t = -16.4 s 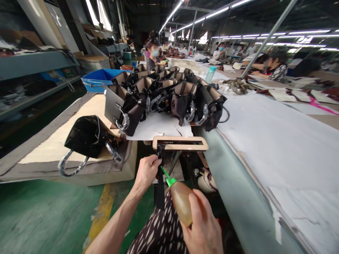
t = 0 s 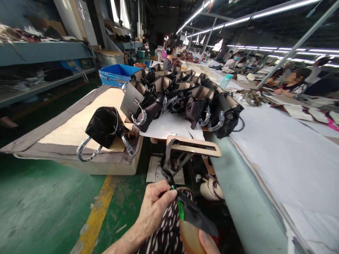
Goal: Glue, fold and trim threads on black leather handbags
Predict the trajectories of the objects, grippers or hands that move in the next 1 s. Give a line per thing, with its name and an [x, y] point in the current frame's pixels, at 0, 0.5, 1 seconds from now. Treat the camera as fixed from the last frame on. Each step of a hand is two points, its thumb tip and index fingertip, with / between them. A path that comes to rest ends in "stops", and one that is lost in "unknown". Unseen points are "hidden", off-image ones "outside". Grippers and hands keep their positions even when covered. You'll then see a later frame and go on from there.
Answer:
long black leather strip: [176, 193] [183, 196] [181, 192]
left hand: [175, 190]/[163, 204] [178, 191]/[173, 204] [175, 187]/[170, 199]

